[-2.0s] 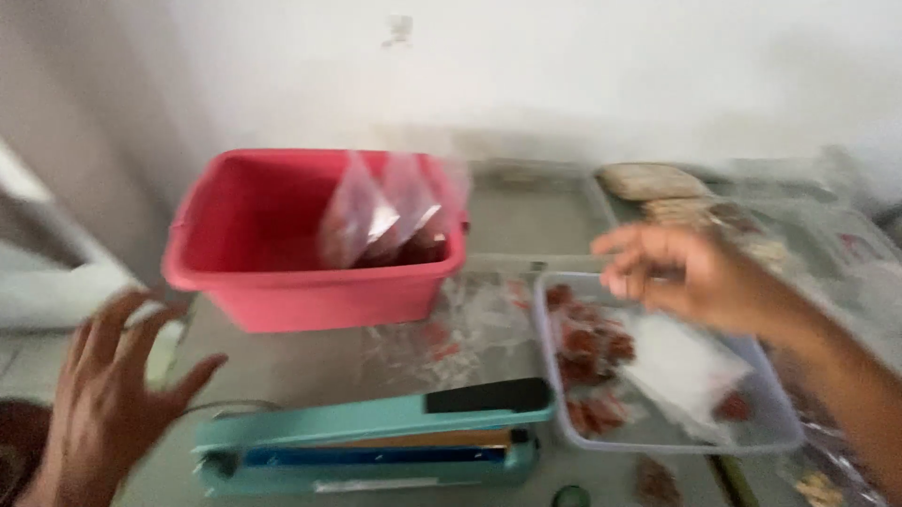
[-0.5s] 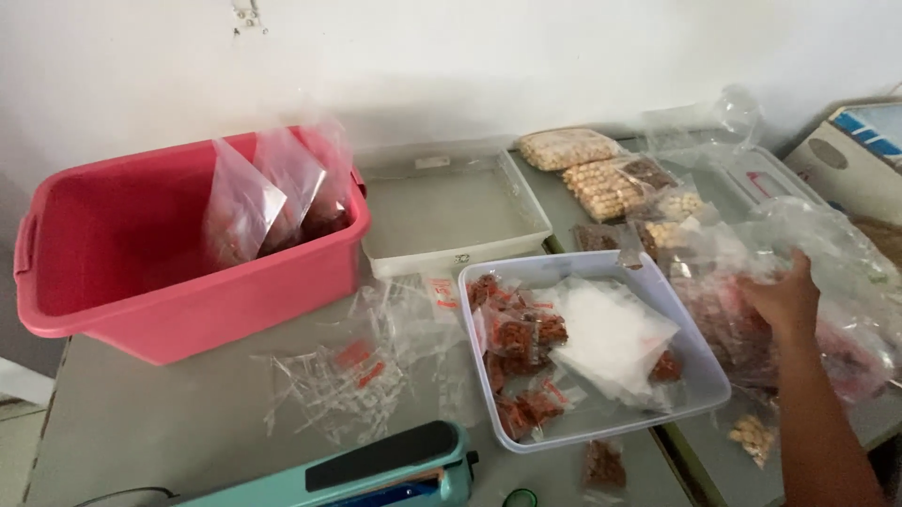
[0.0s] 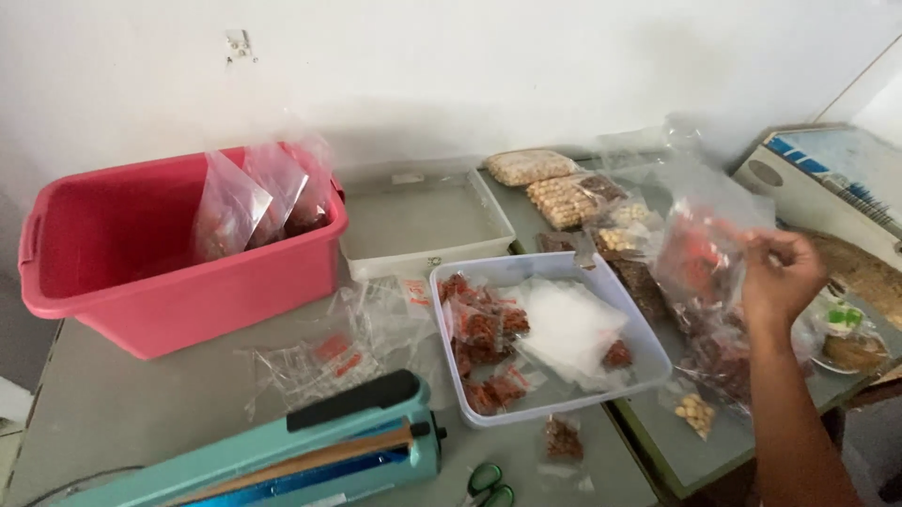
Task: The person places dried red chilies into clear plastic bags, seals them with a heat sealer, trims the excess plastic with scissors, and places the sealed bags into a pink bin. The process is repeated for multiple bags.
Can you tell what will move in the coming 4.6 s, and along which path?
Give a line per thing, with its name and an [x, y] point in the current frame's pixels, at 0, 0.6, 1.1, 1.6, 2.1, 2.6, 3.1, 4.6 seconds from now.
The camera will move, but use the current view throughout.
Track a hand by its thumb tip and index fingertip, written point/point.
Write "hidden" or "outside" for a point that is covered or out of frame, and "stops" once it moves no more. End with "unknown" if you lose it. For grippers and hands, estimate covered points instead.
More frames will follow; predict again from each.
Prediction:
green and black scissors: [483, 491] [483, 491] [483, 491] outside outside outside outside outside
clear bag of red chili packets: [700, 256] outside outside outside outside outside outside outside
right hand: [756, 241]/[758, 238] [554, 501]/[556, 484] outside outside/[479, 502] outside outside outside outside

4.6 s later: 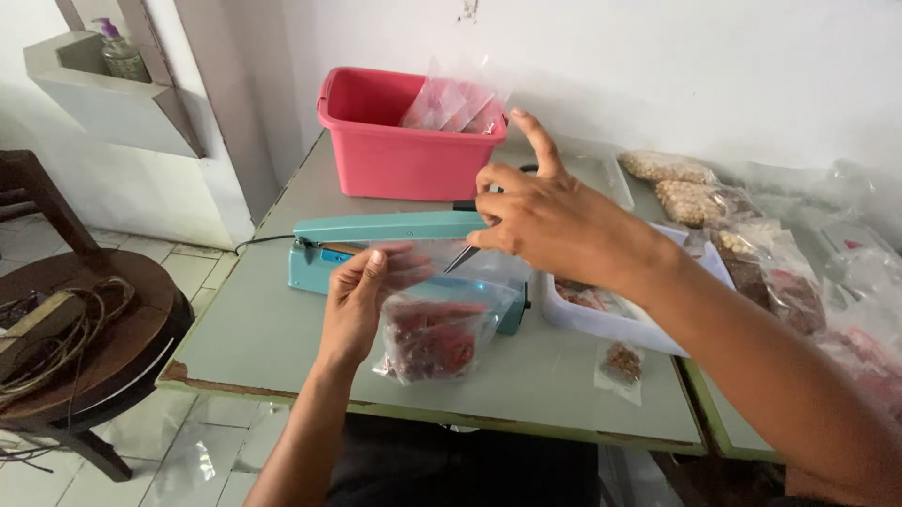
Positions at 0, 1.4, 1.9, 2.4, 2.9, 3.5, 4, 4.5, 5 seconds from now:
green and black scissors: [475, 246] [525, 255] [539, 216] [524, 189] [535, 189] [555, 195] [559, 194] [552, 194] [536, 196]
clear bag of red chili packets: [431, 327] [434, 328] [437, 317] stops
left hand: [380, 252]/[413, 250] [464, 288]/[465, 271] [484, 258]/[483, 281] [490, 249]/[493, 267] [487, 245]/[495, 264] [494, 250]/[493, 272] [505, 256]/[496, 275] [502, 251]/[485, 270] [503, 252]/[484, 269]
right hand: [515, 214]/[474, 243] [545, 247]/[555, 252] [552, 220]/[516, 206] [507, 192]/[501, 156] [518, 186]/[518, 160] [541, 191]/[553, 161] [544, 189]/[560, 173] [536, 188]/[556, 176] [521, 192]/[544, 179]

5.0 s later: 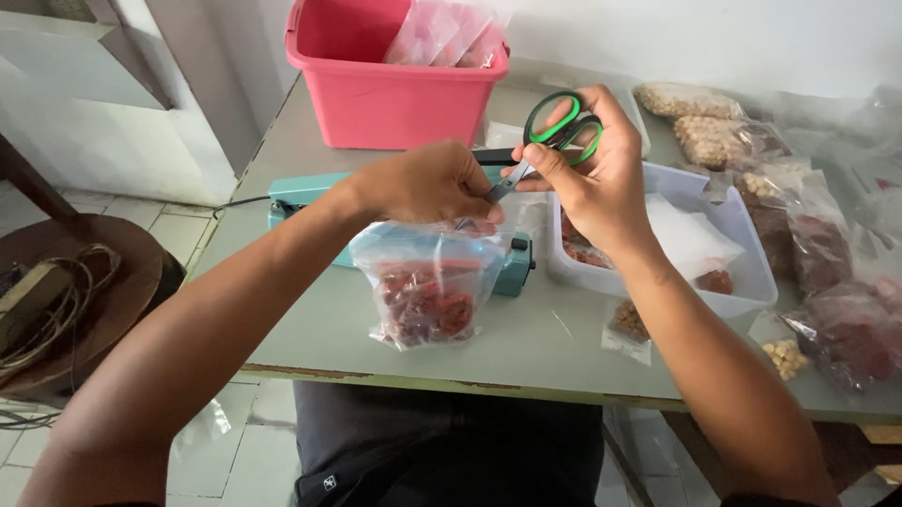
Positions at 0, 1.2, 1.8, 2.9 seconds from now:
green and black scissors: [543, 148] [541, 160] [544, 161] [675, 249]
left hand: [503, 217]/[481, 237] [435, 220]/[447, 224] [470, 208]/[468, 229] [420, 215]/[434, 232]
right hand: [524, 144]/[554, 126] [531, 150]/[559, 128] [538, 147]/[565, 125] [655, 249]/[700, 225]

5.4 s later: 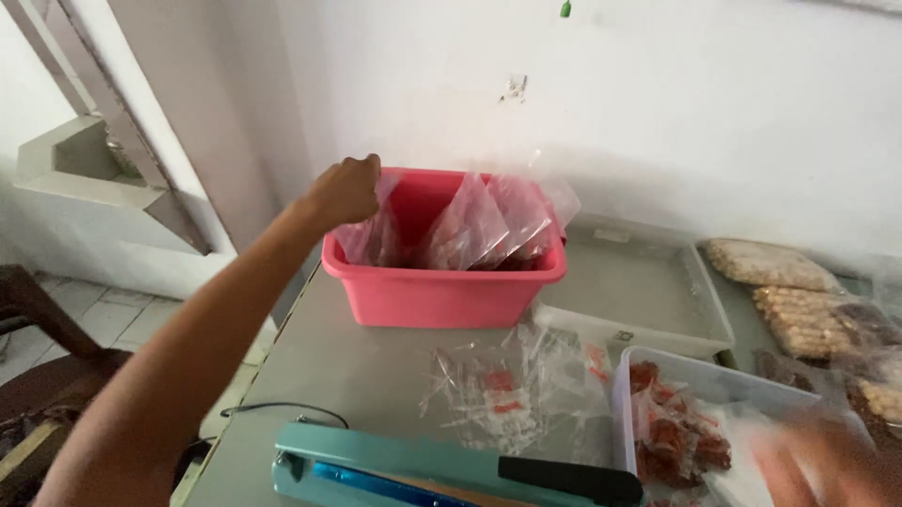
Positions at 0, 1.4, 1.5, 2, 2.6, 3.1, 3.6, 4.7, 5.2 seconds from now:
clear bag of red chili packets: [369, 234] [407, 239] [412, 242] [411, 228] [403, 226] [374, 228] [403, 209] [409, 205] [415, 199]
clear bag of red chili packets: [465, 228] [405, 176] [420, 191] [418, 176] stops
clear bag of red chili packets: [514, 223] [514, 223] [514, 223] [496, 226] [502, 205] [433, 196] [386, 234] [419, 235] [417, 238]
clear bag of red chili packets: [545, 228] [545, 228] [545, 228] [545, 228] [545, 228] [545, 228] [545, 228] [509, 235] [481, 234]
left hand: [369, 199]/[366, 195] [396, 208]/[404, 209] [406, 215]/[418, 210] [411, 209]/[424, 198] [398, 189]/[417, 196] [392, 180]/[401, 191] [389, 148]/[418, 184] [398, 249]/[389, 225] [396, 255]/[397, 208]
right hand: [718, 402]/[718, 365] [434, 149]/[429, 159] [441, 168]/[434, 174] [477, 224]/[517, 206] [519, 173]/[502, 160] [479, 133]/[473, 140] [422, 242]/[386, 227] [494, 235]/[497, 193] [500, 252]/[489, 217]

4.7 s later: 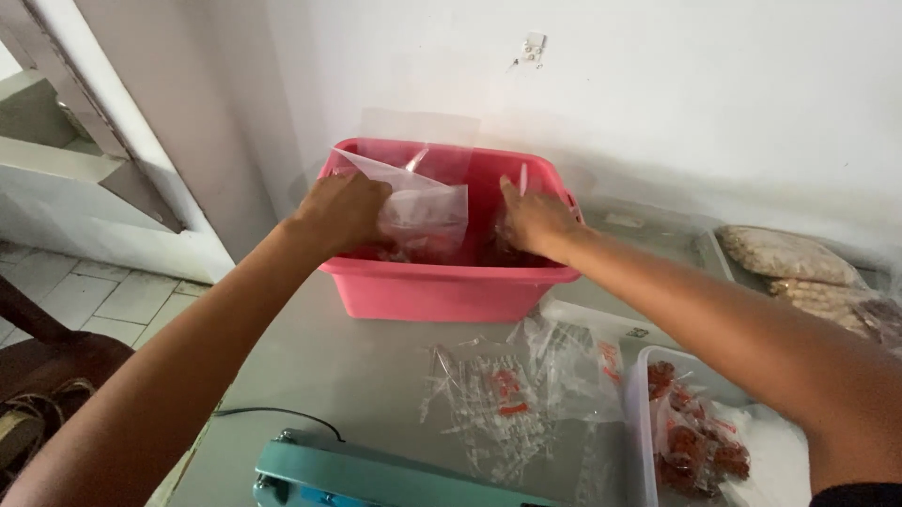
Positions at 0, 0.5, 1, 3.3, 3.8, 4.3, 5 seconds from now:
clear bag of red chili packets: [420, 225] [417, 228] [404, 240] stops
clear bag of red chili packets: [521, 225] [488, 226] [501, 247] [524, 241] stops
left hand: [395, 242]/[385, 214] [393, 248]/[395, 192] [414, 279]/[416, 167] unknown
right hand: [505, 226]/[509, 176] [513, 247]/[500, 206] [492, 269]/[480, 230] outside outside outside outside

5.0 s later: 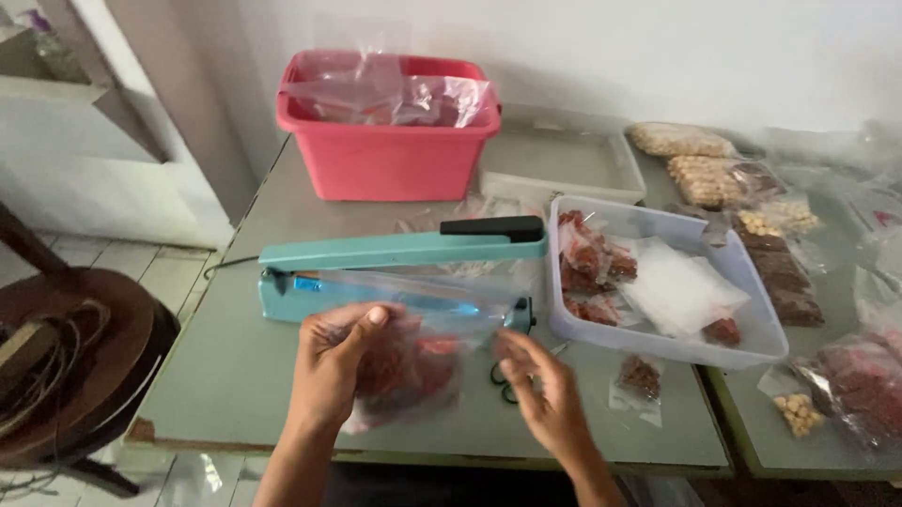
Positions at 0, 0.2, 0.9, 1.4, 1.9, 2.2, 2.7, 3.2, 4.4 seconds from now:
green and black scissors: [505, 380] [523, 372] [573, 415] [541, 298] [448, 278] [434, 274] [361, 220] [382, 198] [485, 192]
clear bag of red chili packets: [406, 359] [397, 362] [389, 376] [384, 389] [373, 394] [373, 394] [373, 379] [376, 373] [387, 370]
left hand: [384, 311]/[401, 312] [376, 305]/[398, 306] [378, 323]/[386, 311] [381, 344]/[390, 324] [255, 332]/[388, 300] [244, 331]/[385, 293] [268, 303]/[361, 286] [305, 299]/[351, 273] [306, 293]/[355, 271]
right hand: [504, 363]/[496, 333] [501, 408]/[502, 371] [603, 463]/[579, 416] [541, 324]/[560, 302] [435, 289]/[454, 277] [423, 285]/[442, 273] [316, 234]/[309, 196] [339, 191]/[324, 167] [461, 197]/[434, 167]

